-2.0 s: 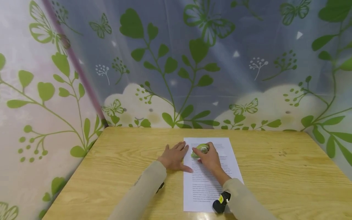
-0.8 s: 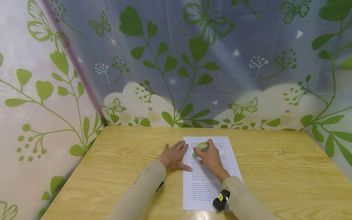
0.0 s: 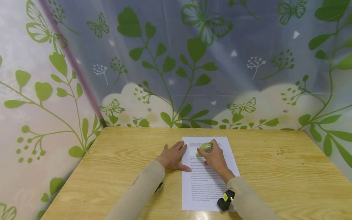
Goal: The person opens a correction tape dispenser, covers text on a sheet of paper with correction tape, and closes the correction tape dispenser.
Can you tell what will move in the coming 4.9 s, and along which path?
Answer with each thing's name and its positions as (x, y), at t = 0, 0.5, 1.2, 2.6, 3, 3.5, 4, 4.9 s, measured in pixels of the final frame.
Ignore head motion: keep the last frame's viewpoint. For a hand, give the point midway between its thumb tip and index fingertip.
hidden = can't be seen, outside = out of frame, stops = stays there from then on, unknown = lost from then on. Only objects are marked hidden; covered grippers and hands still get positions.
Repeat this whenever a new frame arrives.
green correction tape dispenser: (206, 148) (208, 148) (211, 148) (216, 148) (218, 148) (218, 148) stops
right hand: (201, 146) (203, 146) (206, 146) (211, 147) (212, 147) (214, 147) stops

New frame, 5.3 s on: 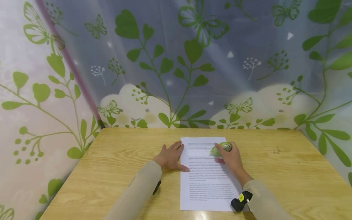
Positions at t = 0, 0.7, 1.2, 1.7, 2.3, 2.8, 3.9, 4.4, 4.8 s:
green correction tape dispenser: (222, 148) (221, 144) (220, 145) (213, 146) (208, 151) (209, 152) (211, 154) (210, 157) (210, 158)
left hand: (186, 154) (184, 147) (189, 144) (194, 146) (200, 152) (203, 155) (197, 159) stops
right hand: (217, 143) (220, 138) (218, 139) (213, 142) (210, 146) (210, 147) (211, 150) (211, 153) (210, 154)

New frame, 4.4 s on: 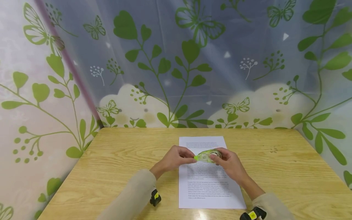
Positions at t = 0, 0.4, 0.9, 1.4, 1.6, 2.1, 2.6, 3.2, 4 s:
green correction tape dispenser: (208, 156) (207, 157) (206, 155) (204, 153) (204, 154) (202, 153) (197, 151) (169, 148) (166, 152)
left hand: (195, 158) (194, 157) (192, 151) (199, 153) (201, 153) (200, 151) (193, 147) (170, 144) (163, 155)
right hand: (208, 152) (208, 153) (208, 152) (207, 151) (206, 152) (205, 152) (204, 151) (225, 144) (232, 147)

